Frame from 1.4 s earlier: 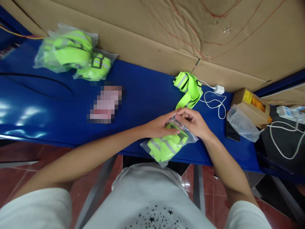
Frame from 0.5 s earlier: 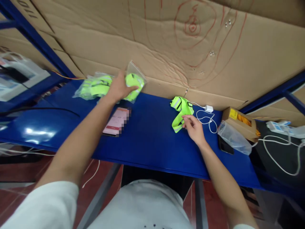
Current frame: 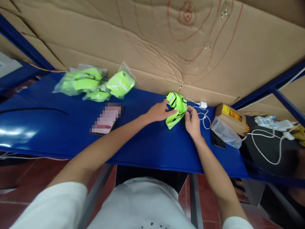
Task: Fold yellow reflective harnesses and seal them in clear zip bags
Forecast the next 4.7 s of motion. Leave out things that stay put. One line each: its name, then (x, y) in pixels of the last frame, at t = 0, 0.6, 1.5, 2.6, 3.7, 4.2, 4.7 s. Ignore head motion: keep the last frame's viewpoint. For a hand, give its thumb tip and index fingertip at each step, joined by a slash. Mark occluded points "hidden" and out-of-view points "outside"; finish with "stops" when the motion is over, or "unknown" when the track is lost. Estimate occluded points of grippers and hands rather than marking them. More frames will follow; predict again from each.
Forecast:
yellow reflective harness: (176, 107) (172, 122) (165, 143) (163, 141) (159, 163) (166, 148) (166, 122)
left hand: (175, 113)/(170, 103) (177, 147)/(179, 135) (174, 141)/(178, 144) (167, 131)/(171, 121) (146, 106)/(146, 100) unknown
right hand: (186, 111)/(187, 106) (187, 108)/(170, 120) unknown

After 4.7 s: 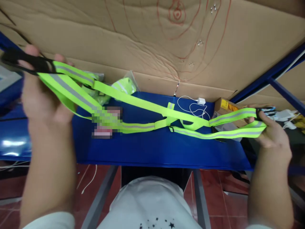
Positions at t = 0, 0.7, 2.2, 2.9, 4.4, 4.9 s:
yellow reflective harness: (164, 120) (160, 130) (159, 131) (173, 119) (164, 128) (162, 135)
left hand: (18, 49)/(47, 50) (168, 119)/(167, 113) (168, 118)/(172, 114) (186, 123)/(184, 111) (173, 120)/(172, 111) (174, 125)/(175, 121)
right hand: (260, 109)/(254, 110) (179, 118)/(171, 104) (170, 131)/(169, 112) (198, 97)/(192, 110) (171, 111)/(162, 112) (162, 119)/(162, 113)

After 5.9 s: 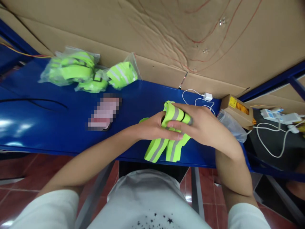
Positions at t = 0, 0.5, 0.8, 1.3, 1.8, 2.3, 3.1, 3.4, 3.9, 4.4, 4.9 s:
yellow reflective harness: (171, 130) (176, 142) (175, 137) (169, 140) (182, 148) (175, 133) (168, 139) (168, 138) (167, 138) (178, 131) (176, 130)
left hand: (185, 139)/(182, 130) (195, 152)/(201, 150) (184, 141)/(187, 142) (183, 134)/(184, 134) (181, 187)/(199, 179) (186, 139)/(188, 131) (183, 139)/(187, 140) (182, 141)/(185, 143) (181, 139)/(183, 140) (183, 144)/(191, 136) (176, 146)/(180, 149)
right hand: (168, 124)/(170, 114) (185, 114)/(185, 119) (186, 105)/(182, 106) (170, 124)/(166, 116) (192, 112)/(186, 109) (182, 112)/(181, 112) (175, 114)/(170, 115) (176, 113)/(173, 112) (174, 124)/(170, 113) (178, 115)/(181, 106) (180, 116)/(172, 121)

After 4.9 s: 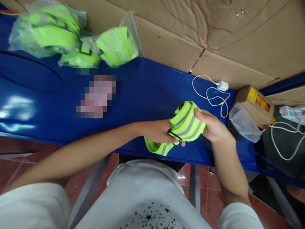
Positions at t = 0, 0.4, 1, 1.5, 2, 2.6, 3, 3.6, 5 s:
yellow reflective harness: (183, 126) (178, 128) (191, 116) (191, 118) (182, 114) (191, 109) (193, 113) (186, 104) (188, 109)
clear zip bag: (245, 123) (245, 123) (245, 123) (245, 123) (245, 123) (245, 123) (245, 123) (245, 123) (241, 113)
left hand: (182, 145)/(186, 148) (183, 143)/(190, 145) (187, 139)/(189, 138) (192, 132)/(186, 141) (188, 130)/(183, 134) (187, 114)/(175, 123) (189, 125)/(185, 115) (177, 96)/(173, 91) (186, 121)/(189, 93)
right hand: (192, 110)/(179, 114) (180, 123)/(176, 105) (187, 111)/(188, 105) (194, 100)/(182, 105) (176, 122)/(178, 101) (194, 106)/(186, 101) (204, 105)/(185, 109) (187, 106)/(188, 99) (243, 109)/(242, 108)

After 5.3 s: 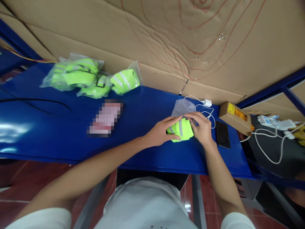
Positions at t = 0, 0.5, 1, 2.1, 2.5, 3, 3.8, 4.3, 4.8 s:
yellow reflective harness: (182, 129) (177, 126) (173, 119) (172, 115) (177, 116) (178, 120) (177, 124) (169, 115) (169, 113)
clear zip bag: (184, 109) (196, 106) (188, 93) (198, 100) (207, 92) (201, 95) (181, 101) (154, 83) (151, 97)
left hand: (181, 139)/(184, 117) (177, 129)/(175, 114) (175, 123)/(170, 110) (173, 118)/(166, 108) (175, 121)/(169, 109) (177, 123)/(171, 112) (178, 128)/(177, 107) (166, 105)/(170, 103) (177, 118)/(177, 109)
right hand: (188, 118)/(184, 117) (184, 120)/(181, 119) (186, 121)/(182, 120) (180, 118)/(183, 120) (183, 119)/(182, 113) (184, 122)/(183, 111) (174, 132)/(176, 114) (173, 117)/(176, 105) (176, 117)/(181, 107)

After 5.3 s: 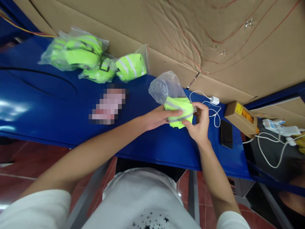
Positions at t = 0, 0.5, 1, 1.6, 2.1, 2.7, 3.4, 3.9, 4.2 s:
yellow reflective harness: (179, 111) (174, 103) (180, 118) (169, 136) (168, 131) stops
clear zip bag: (169, 94) (175, 102) (187, 115) (169, 132) (169, 127) stops
left hand: (182, 112)/(186, 105) (180, 109)/(184, 113) (189, 133)/(189, 95) (178, 117)/(180, 116) (172, 104)/(177, 111) (173, 107)/(174, 110) (173, 106)/(172, 112) (173, 104)/(175, 110) (171, 107)/(175, 112)
right hand: (181, 121)/(191, 104) (179, 117)/(186, 112) (204, 108)/(200, 111) (185, 122)/(184, 122) (187, 116)/(185, 119) (186, 115)/(185, 119) (187, 115)/(186, 119) (188, 114)/(188, 120) (186, 115)/(186, 120)

